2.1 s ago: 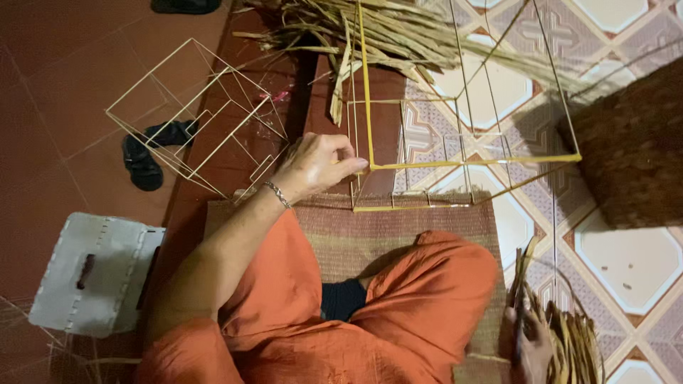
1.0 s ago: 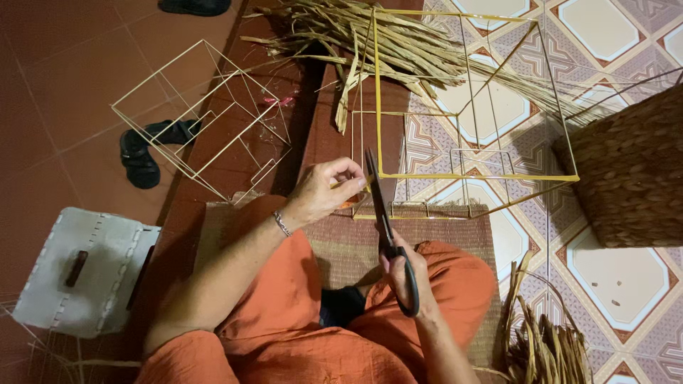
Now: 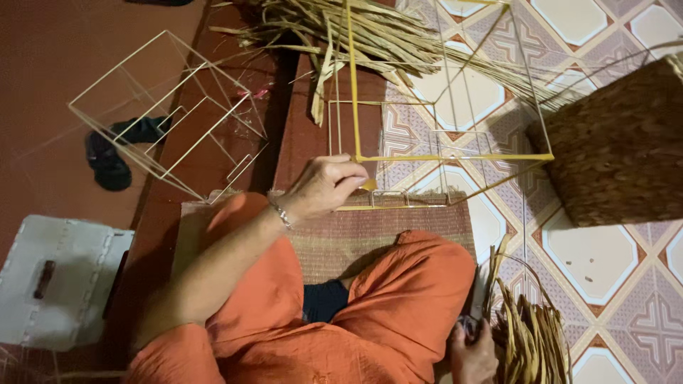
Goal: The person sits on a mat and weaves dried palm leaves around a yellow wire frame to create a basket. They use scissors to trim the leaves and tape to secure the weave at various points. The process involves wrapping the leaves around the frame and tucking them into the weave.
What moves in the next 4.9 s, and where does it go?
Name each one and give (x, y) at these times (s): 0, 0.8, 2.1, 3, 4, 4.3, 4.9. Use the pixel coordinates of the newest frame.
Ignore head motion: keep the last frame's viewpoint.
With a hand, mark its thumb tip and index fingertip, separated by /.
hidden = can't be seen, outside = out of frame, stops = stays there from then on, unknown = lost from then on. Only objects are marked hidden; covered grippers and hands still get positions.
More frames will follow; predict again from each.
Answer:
wire box frame with yellow-taped edges: (427, 98) (394, 113) (374, 102) (385, 103) (386, 110) (386, 110) (376, 112)
roll of yellow tape: (357, 187) (282, 169) (290, 223) (290, 178) (389, 203) (394, 205) (405, 190)
left hand: (359, 179)/(361, 178) (289, 157)/(289, 155) (292, 208)/(294, 208) (294, 160)/(295, 159) (392, 204)/(399, 193) (401, 216)/(411, 195) (417, 199)/(424, 168)
right hand: (459, 329)/(486, 324) (464, 192)/(476, 168) (435, 174)/(423, 183) (476, 162)/(471, 157) (408, 210)/(413, 195) (424, 205)/(427, 203) (477, 167)/(477, 171)

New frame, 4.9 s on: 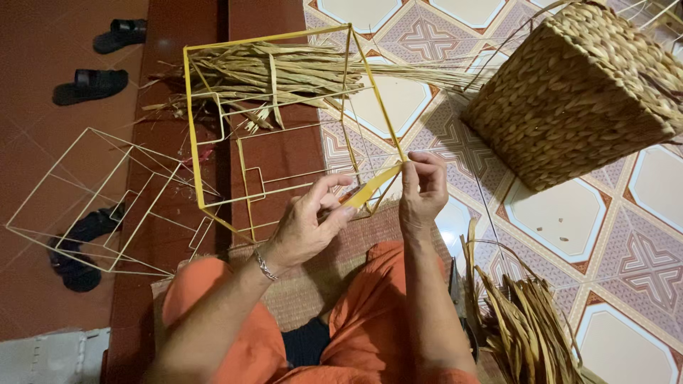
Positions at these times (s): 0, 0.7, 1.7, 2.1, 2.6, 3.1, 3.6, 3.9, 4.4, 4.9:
roll of yellow tape: (336, 205) (290, 206) hidden hidden (161, 209) (190, 208) (217, 208) (213, 207) (219, 209) (219, 209)
left hand: (350, 211)/(350, 180) (301, 205)/(305, 187) (232, 197)/(201, 202) (230, 191)/(231, 189) (228, 196)/(216, 202) (238, 207)/(234, 197) (236, 201)/(234, 197) (233, 201)/(231, 194) (231, 204)/(229, 197) (232, 207)/(226, 200)
right hand: (408, 165)/(410, 169) (414, 162)/(426, 162) (425, 161)/(438, 160) (417, 165)/(411, 162) (400, 162)/(410, 169) (413, 159)/(428, 141) (335, 181)/(329, 182) (337, 177)/(336, 166) (337, 179)/(337, 176) (395, 164)/(388, 169)

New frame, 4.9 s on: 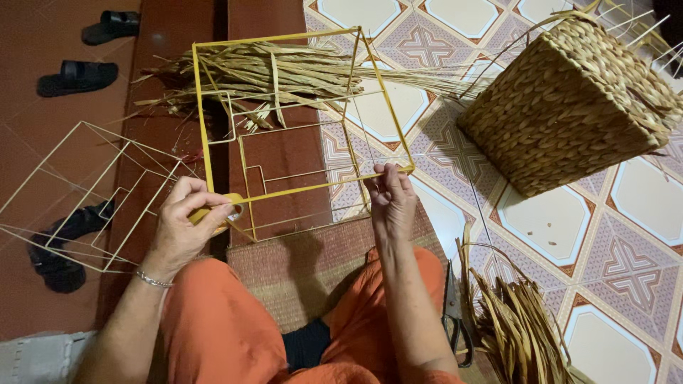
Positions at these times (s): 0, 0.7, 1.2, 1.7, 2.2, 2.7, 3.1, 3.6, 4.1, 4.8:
wire box frame with yellow-taped edges: (297, 139) (288, 138) (284, 133) (284, 138) (285, 130) (303, 140) (276, 145) (271, 148) (257, 144) (261, 138)
black-handled scissors: (452, 315) (452, 315) (452, 315) (452, 315) (452, 315) (454, 315) (463, 309) (392, 304) (285, 275) (375, 277)
roll of yellow tape: (218, 211) (208, 206) (211, 205) (214, 204) (217, 203) (256, 208) (250, 213) (243, 218) (246, 225) (248, 239)
left hand: (231, 209)/(225, 202) (228, 204)/(224, 201) (235, 203)/(232, 199) (238, 205)/(235, 204) (237, 193)/(231, 193) (281, 203)/(268, 192) (260, 206)/(250, 175) (257, 206)/(252, 206) (253, 209)/(254, 205) (257, 230)/(254, 227)
right hand: (396, 168)/(388, 172) (396, 134)/(408, 141) (406, 117)/(414, 133) (398, 111)/(403, 130) (462, 188)/(457, 195) (443, 343)/(458, 333) (457, 318)/(477, 310) (420, 299)/(390, 291) (315, 272)/(300, 259) (393, 259)/(384, 247)

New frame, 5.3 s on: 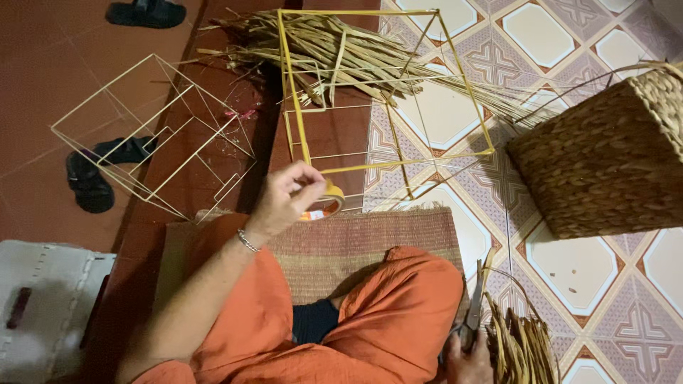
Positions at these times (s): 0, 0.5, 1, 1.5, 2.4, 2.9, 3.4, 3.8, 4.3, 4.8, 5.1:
wire box frame with yellow-taped edges: (371, 110) (371, 110) (368, 115) (358, 119) (386, 115) (370, 120) (374, 121) (374, 121) (367, 123) (363, 125) (370, 124)
black-handled scissors: (471, 320) (470, 338) stops
roll of yellow tape: (319, 202) (296, 189) (285, 188) (279, 217) (270, 108) (348, 205) (381, 211) (401, 216) (409, 192) (389, 191) (323, 179)
left hand: (324, 185)/(325, 183) (295, 166)/(293, 167) (285, 168)/(283, 169) (293, 202)/(291, 198) (257, 76)/(257, 67) (346, 196)/(357, 191) (384, 216)/(396, 202) (404, 240)/(408, 185) (426, 193)/(429, 167) (402, 196)/(407, 171) (340, 173)/(346, 158)
right hand: (454, 334)/(480, 328) (488, 266)/(490, 267) (463, 126)/(455, 120) (404, 215)/(406, 205) (481, 153)/(481, 140) (481, 134)/(486, 121) (407, 216)/(411, 206) (442, 203)/(441, 210) (475, 173)/(473, 176) (469, 171)/(486, 168) (474, 170)/(488, 174)

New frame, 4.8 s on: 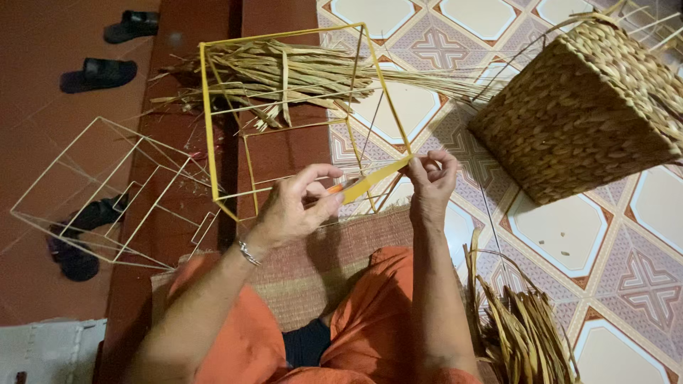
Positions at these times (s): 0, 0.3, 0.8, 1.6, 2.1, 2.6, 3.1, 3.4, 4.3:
wire box frame with yellow-taped edges: (301, 134) (310, 132) (313, 130) (312, 127) (306, 126) (305, 128) (306, 129) (311, 128) (312, 117)
roll of yellow tape: (329, 195) (261, 196) hidden hidden hidden hidden hidden (223, 192) (258, 186)
left hand: (342, 197)/(343, 172) (275, 187)/(282, 171) (234, 190)/(203, 194) (233, 182)/(244, 179) (248, 189)/(230, 189) (246, 188)/(242, 188) (241, 187)/(238, 188) (242, 190)/(238, 191) (271, 174)/(267, 170)
right hand: (414, 159)/(431, 152) (421, 157)/(435, 157) (429, 158)/(443, 159) (429, 159)/(422, 150) (410, 153)/(414, 155) (343, 170)/(338, 158) (378, 161)/(394, 156) (408, 160)/(411, 157) (445, 287)/(449, 288)

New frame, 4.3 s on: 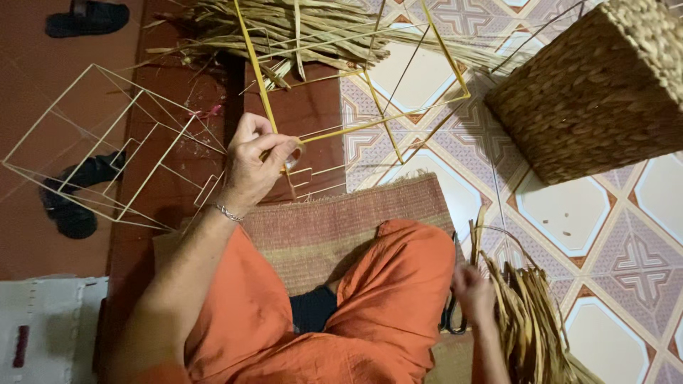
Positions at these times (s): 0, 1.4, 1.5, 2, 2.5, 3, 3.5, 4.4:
wire box frame with yellow-taped edges: (341, 85) (353, 71) (354, 69) (346, 70) (352, 71) (352, 71) (352, 71) (339, 98)
black-handled scissors: (456, 290) (416, 262) (355, 258) (266, 242) (277, 222) (422, 257) (465, 301) hidden
roll of yellow tape: (281, 156) (276, 159) (279, 157) (272, 161) (276, 166) (289, 179) (301, 179) (258, 157)
left hand: (294, 145)/(291, 140) (286, 143)/(282, 144) (285, 144)/(284, 145) (284, 148)/(283, 147) (286, 154)/(286, 155) (299, 172)/(295, 174) (304, 172)/(301, 172) (245, 118)/(246, 120)
right hand: (455, 271)/(458, 273) (440, 252)/(412, 252) (403, 243)/(375, 243) (347, 225)/(323, 207) (327, 213)/(318, 206) (443, 259)/(433, 255) (454, 304)/(479, 296) (411, 184)/(431, 159)

